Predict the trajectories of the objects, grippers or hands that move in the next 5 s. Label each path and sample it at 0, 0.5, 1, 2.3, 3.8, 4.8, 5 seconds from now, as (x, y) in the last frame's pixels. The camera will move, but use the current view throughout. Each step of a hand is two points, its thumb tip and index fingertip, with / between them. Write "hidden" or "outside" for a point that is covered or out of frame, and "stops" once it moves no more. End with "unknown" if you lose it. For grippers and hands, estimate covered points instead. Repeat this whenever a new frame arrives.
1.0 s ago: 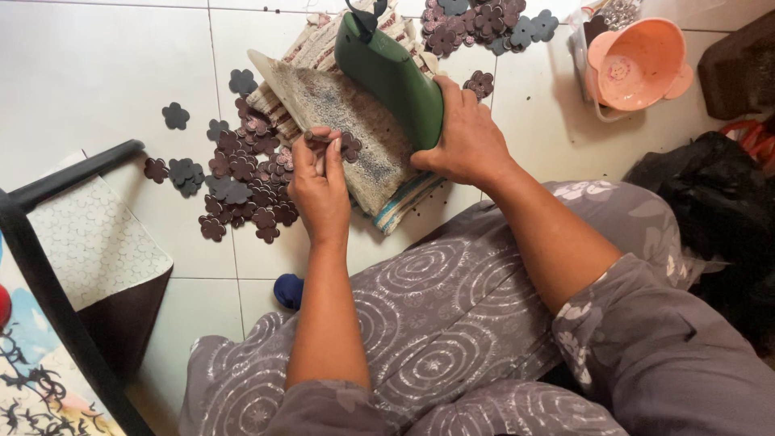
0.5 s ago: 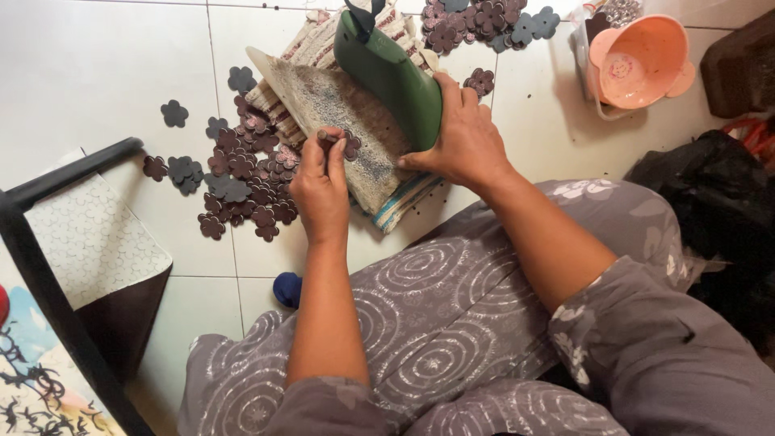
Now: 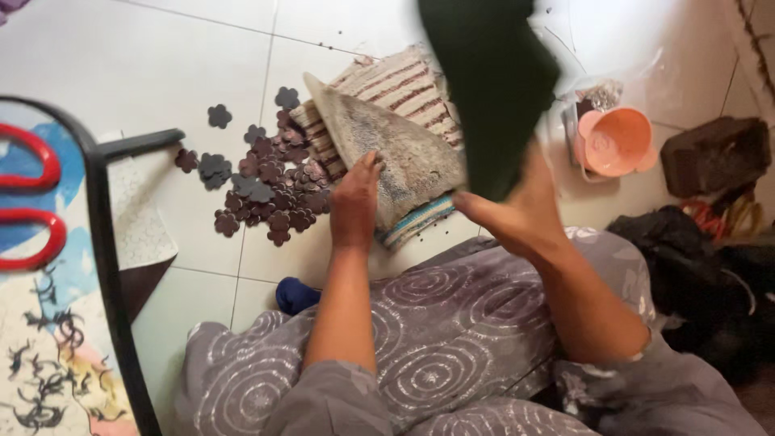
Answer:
green plastic shoe last: (488, 85) (446, 132) (425, 157) (413, 168) stops
metal nail punch: (378, 161) (378, 156) hidden (399, 152) (211, 169) (255, 170) (318, 166)
bunch of brown leather flowers: hidden hidden hidden hidden (320, 148) (348, 140) (347, 144)
left hand: (374, 166)/(372, 151) (378, 161)/(377, 143) (378, 161)/(378, 147) (405, 151)/(404, 140) (204, 161)/(208, 142) (249, 166)/(253, 154) (318, 160)/(325, 160)
right hand: (462, 200)/(498, 121) (461, 236)/(486, 165) (441, 243)/(465, 172) (449, 166)/(453, 144) (324, 151)/(326, 144) (369, 149)/(355, 127) (407, 198)/(448, 107)

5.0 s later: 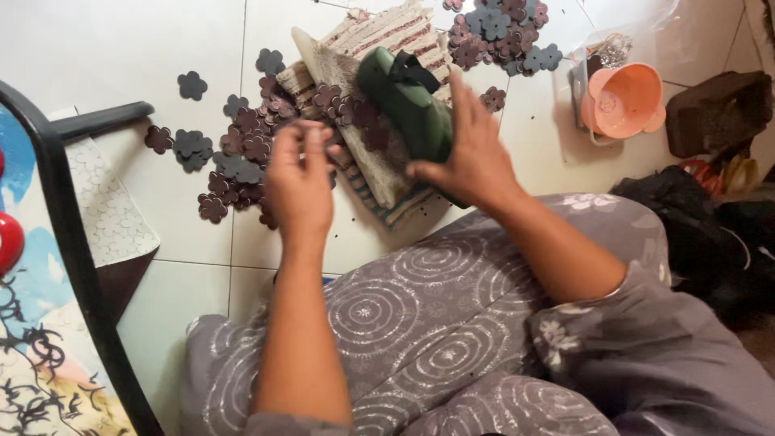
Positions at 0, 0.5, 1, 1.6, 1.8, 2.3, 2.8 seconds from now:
green plastic shoe last: (412, 115) (483, 107) (467, 98) stops
metal nail punch: (312, 136) (364, 141) (355, 145) (366, 138) (368, 139) (369, 146) (378, 147)
brown leather flower cutout: (374, 134) (389, 137) (421, 147) stops
left hand: (313, 129)/(319, 128) (373, 148)/(367, 144) (363, 150)/(362, 138) (374, 141)/(368, 132) (376, 141)/(378, 128) (376, 145)/(379, 140) (387, 151)/(383, 141)
right hand: (410, 167)/(456, 62) (472, 161)/(489, 122) (465, 162)/(488, 107) (463, 160)/(488, 105) (464, 159)/(489, 104) (464, 158)/(487, 104) (459, 164)/(489, 102)

